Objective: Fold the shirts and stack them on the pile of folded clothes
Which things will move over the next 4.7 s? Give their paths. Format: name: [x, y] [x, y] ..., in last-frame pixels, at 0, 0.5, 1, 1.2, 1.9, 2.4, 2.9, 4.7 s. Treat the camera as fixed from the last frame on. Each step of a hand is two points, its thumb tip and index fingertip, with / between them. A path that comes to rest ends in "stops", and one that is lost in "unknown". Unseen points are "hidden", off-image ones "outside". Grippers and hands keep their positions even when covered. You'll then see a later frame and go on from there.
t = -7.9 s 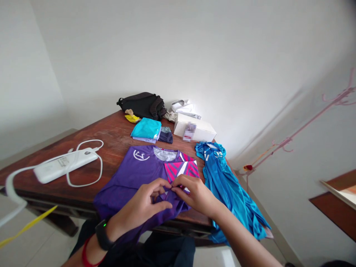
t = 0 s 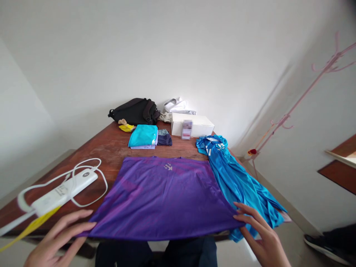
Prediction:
purple sports shirt: [166, 199] [164, 209] [172, 196] [170, 180] [168, 174] [166, 178] [165, 177] [144, 193]
right hand: [240, 224]/[234, 219] [266, 181]/[264, 176] [245, 149]/[245, 147] [209, 145]/[210, 145] [199, 148]/[199, 147] [198, 149]/[198, 148] [199, 148]/[200, 149] [157, 150]/[154, 149]

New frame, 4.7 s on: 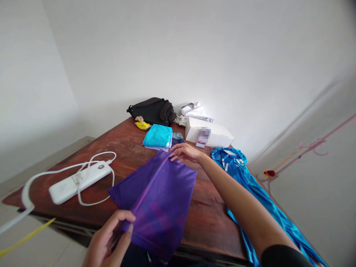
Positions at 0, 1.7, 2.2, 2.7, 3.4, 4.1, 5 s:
purple sports shirt: [157, 199] [151, 189] [160, 197] [168, 210] [166, 208] [166, 207] [174, 204]
right hand: [174, 154]/[170, 152] [185, 169]/[192, 173] [207, 198]/[213, 201] [210, 195]/[211, 197] [193, 172]/[194, 173] [193, 173]/[192, 173] [193, 170]/[196, 167]

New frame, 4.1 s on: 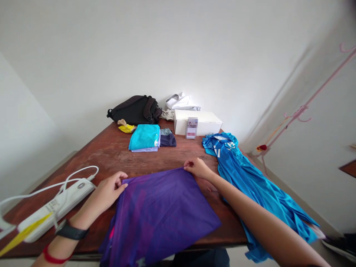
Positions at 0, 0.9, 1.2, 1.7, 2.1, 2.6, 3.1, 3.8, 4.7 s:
purple sports shirt: [161, 211] [168, 206] [178, 180] stops
left hand: [126, 182]/[126, 178] [163, 204]/[168, 181] [166, 173]/[164, 160] [183, 179]/[176, 165] [175, 182]/[169, 167] [185, 169]/[181, 157] [177, 165]/[171, 156] [171, 163]/[162, 155] [172, 164]/[164, 154]
right hand: [185, 168]/[184, 169] [185, 165]/[187, 162] [196, 154]/[197, 149] [183, 168]/[183, 158] [186, 163]/[188, 154] [184, 168]/[182, 156] [186, 165]/[185, 156] unknown

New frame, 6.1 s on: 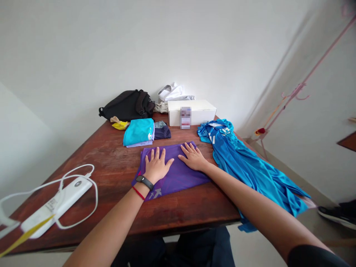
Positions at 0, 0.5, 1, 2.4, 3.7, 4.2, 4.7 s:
left hand: [172, 159]/[164, 150] [177, 159]/[174, 148] [170, 157]/[162, 149] [168, 156]/[158, 147] [178, 165]/[175, 154] [176, 158]/[175, 151] [175, 153]/[178, 148]
right hand: [178, 156]/[181, 146] [174, 165]/[169, 154] [181, 154]/[183, 145] [190, 147]/[189, 142] [193, 148]/[195, 138] [189, 151]/[185, 139] [190, 146]/[187, 143]

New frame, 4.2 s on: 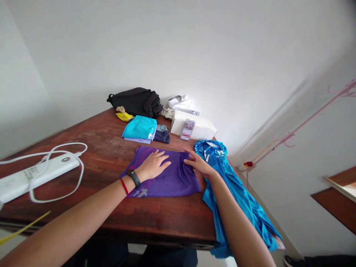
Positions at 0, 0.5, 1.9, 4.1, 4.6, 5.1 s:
purple sports shirt: [164, 174] [164, 174] [156, 177] [136, 167] [135, 175] [138, 176]
right hand: [184, 160]/[183, 148] [186, 156]/[183, 152] [176, 181]/[175, 179] [108, 193]/[113, 189] [147, 146]/[146, 145] [143, 149]/[144, 150]

